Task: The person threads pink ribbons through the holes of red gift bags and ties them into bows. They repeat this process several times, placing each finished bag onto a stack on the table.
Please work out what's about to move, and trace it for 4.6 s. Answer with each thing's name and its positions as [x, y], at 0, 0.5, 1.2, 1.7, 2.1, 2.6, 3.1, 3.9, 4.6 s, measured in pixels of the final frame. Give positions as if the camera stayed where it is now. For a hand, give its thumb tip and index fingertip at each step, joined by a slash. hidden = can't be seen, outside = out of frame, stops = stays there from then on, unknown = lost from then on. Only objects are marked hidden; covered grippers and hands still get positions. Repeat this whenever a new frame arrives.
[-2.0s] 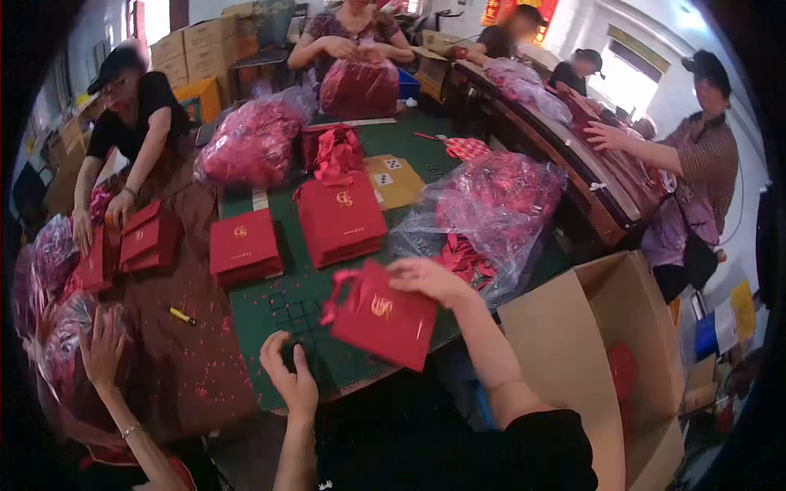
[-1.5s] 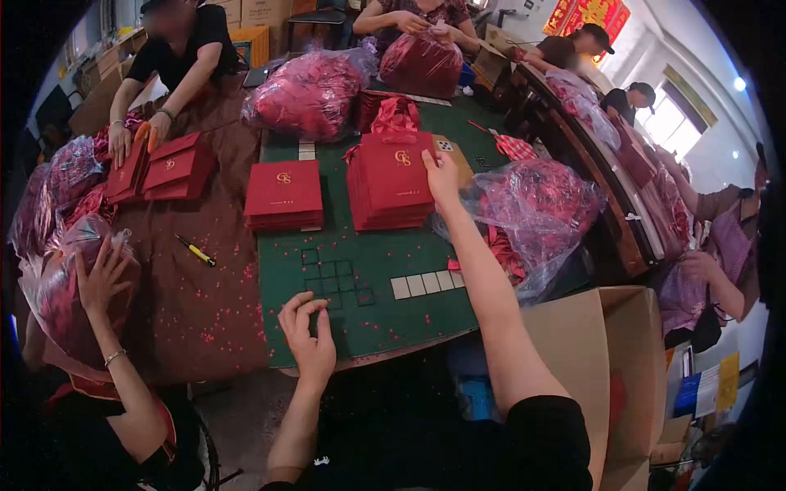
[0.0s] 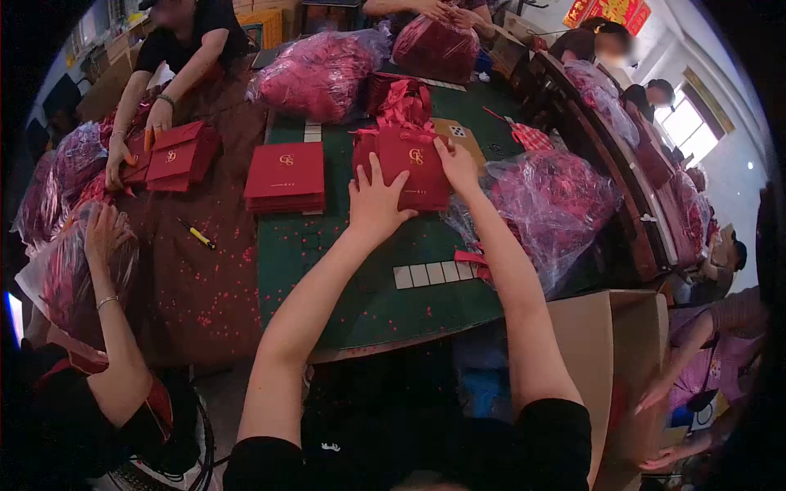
red gift bag with gold logo: [285, 168] [285, 168] [285, 168] [285, 168] [285, 168] [285, 168] [291, 171] [373, 300] [379, 319]
left hand: [409, 213]/[404, 170] [399, 202]/[396, 165] [393, 206]/[387, 179] [380, 206]/[375, 184] [388, 197]/[381, 175] [391, 185]/[385, 168] [341, 182]/[305, 151] [378, 299]/[364, 264] [372, 298]/[357, 292]
right hand: [434, 140]/[445, 150] [435, 133]/[433, 134] [370, 120]/[379, 118] [368, 140]/[368, 144] [370, 146]/[367, 142] [401, 104]/[416, 96] [462, 225]/[467, 207] [429, 284]/[430, 255] [477, 263]/[476, 262]

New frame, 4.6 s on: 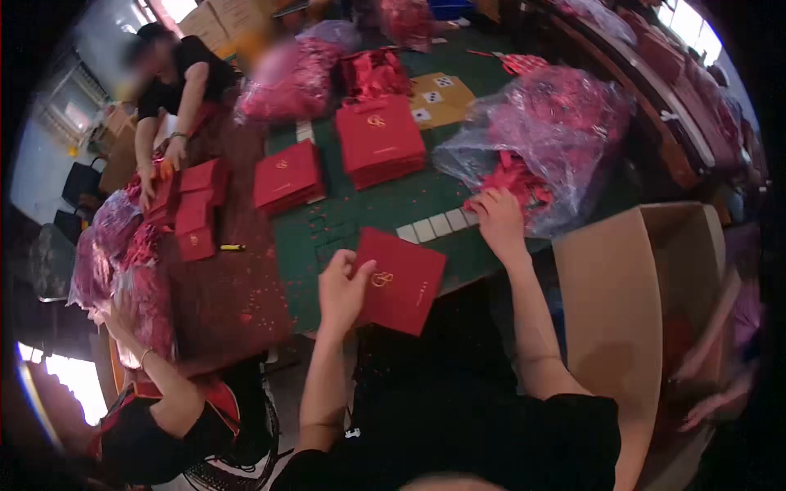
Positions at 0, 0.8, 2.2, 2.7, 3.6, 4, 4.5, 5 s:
red gift bag with gold logo: [395, 282] [396, 275] [409, 270] [410, 278] [418, 280] [412, 278] stops
pink ribbon: hidden hidden [485, 228] [406, 247] hidden hidden hidden hidden
left hand: [372, 263]/[359, 260] [359, 256]/[361, 252] [370, 258]/[365, 249] [378, 264]/[374, 250] stops
right hand: [479, 205]/[478, 204] [480, 184]/[485, 181] [495, 179]/[489, 171] [402, 236]/[402, 234] [386, 262]/[388, 261] [384, 255]/[390, 253] stops

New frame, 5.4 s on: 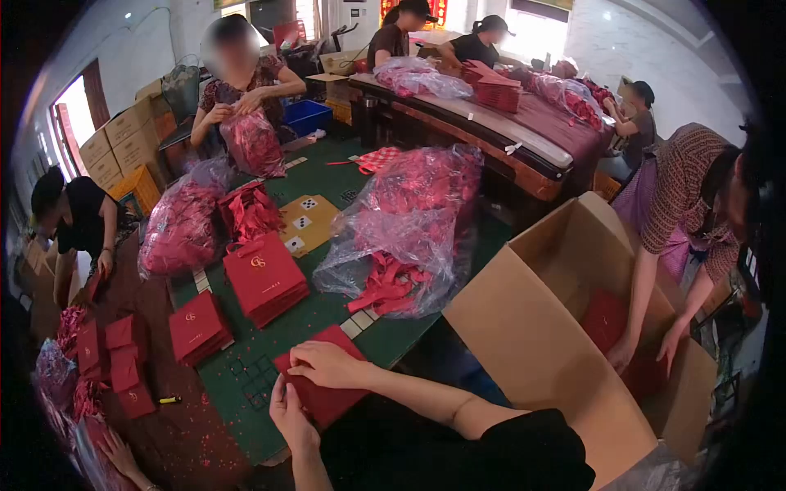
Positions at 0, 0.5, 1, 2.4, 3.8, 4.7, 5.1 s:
pink ribbon: hidden [296, 366] [284, 384] [309, 368] stops
left hand: [294, 386]/[284, 372] [297, 381]/[296, 372] [256, 398]/[253, 393] [321, 390]/[295, 372] [323, 404]/[316, 394] [324, 407]/[321, 396] [325, 407]/[322, 399]
right hand: [292, 371]/[298, 362] [304, 372]/[311, 370] [312, 379]/[315, 374] [324, 379]/[320, 380] [329, 392]/[333, 387] stops

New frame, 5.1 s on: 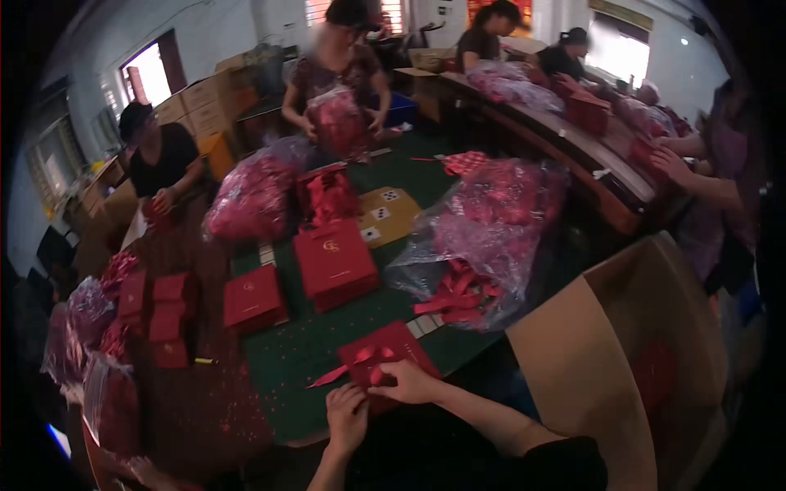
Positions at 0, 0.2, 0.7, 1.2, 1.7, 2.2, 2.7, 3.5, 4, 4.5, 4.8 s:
pink ribbon: [360, 358] [362, 359] [361, 358] [362, 356] [363, 357] [365, 360] [356, 374] [353, 380] [357, 378] [354, 386] [354, 389]
left hand: [367, 403]/[367, 394] [367, 404]/[365, 396] [364, 407]/[364, 399] [367, 402]/[364, 395] [366, 402]/[363, 396] [361, 410]/[365, 398] [345, 412]/[348, 400] [344, 419]/[346, 405] [355, 413]/[353, 402] [333, 413]/[332, 411] [325, 413]/[324, 412]
right hand: [371, 393]/[376, 382] [372, 397]/[377, 385] [369, 398]/[376, 390] [373, 399]/[376, 392] [372, 397]/[384, 391] [378, 383]/[384, 384] [384, 361]/[381, 363] stops

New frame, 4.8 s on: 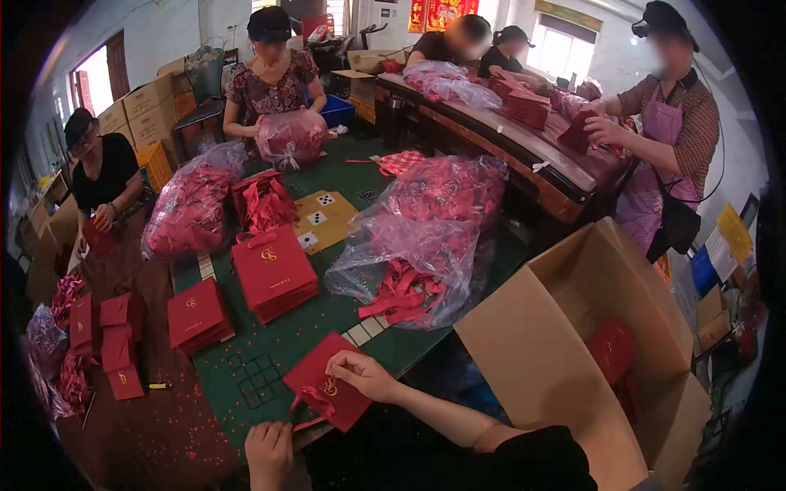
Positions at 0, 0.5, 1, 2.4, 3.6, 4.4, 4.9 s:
red gift bag with gold logo: [335, 381] [325, 386] [328, 397] [320, 389] [319, 394] stops
pink ribbon: [309, 400] [292, 420] [281, 421] [287, 438] stops
pink ribbon: hidden hidden hidden hidden [355, 426] [349, 412] [346, 410]
left hand: [285, 428]/[284, 428] [273, 439]/[272, 429] [263, 436]/[262, 425] [293, 400]/[279, 378] [309, 402]/[273, 383] [288, 400]/[287, 384] [286, 399]/[284, 385]
right hand: [333, 371]/[331, 374] [340, 433]/[327, 388] [323, 371]/[322, 357] [370, 304]/[374, 300] [307, 382]/[306, 374] [304, 386]/[306, 384] [294, 391]/[296, 386]

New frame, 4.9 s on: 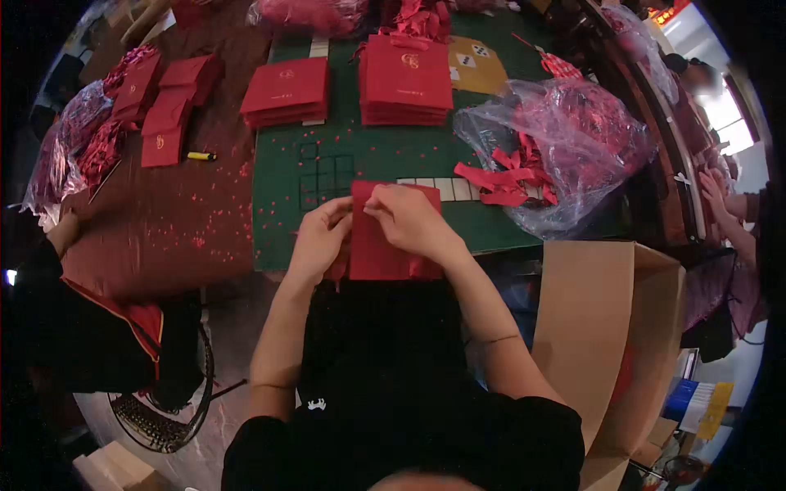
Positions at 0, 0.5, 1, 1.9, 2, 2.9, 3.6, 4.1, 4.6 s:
red gift bag with gold logo: [393, 233] [405, 238] [405, 242] [404, 241] [405, 241] [411, 219] stops
pink ribbon: [415, 261] [419, 249] [417, 249] [385, 238] [397, 253] [405, 255] [389, 199] [391, 197] [386, 202]
left hand: [349, 217]/[354, 201] [355, 212]/[359, 202] [360, 219]/[360, 207] [294, 223]/[291, 202] [343, 246]/[343, 207] [373, 231]/[356, 194] [361, 247]/[362, 230] [368, 254]/[369, 241] [370, 257]/[370, 245]
right hand: [369, 212]/[375, 206] [371, 208]/[377, 205] [371, 210]/[378, 208] [365, 228]/[371, 218] [365, 223]/[370, 215] [434, 313]/[432, 310] [410, 218]/[408, 215] [391, 237]/[394, 231] [387, 247]/[394, 241]

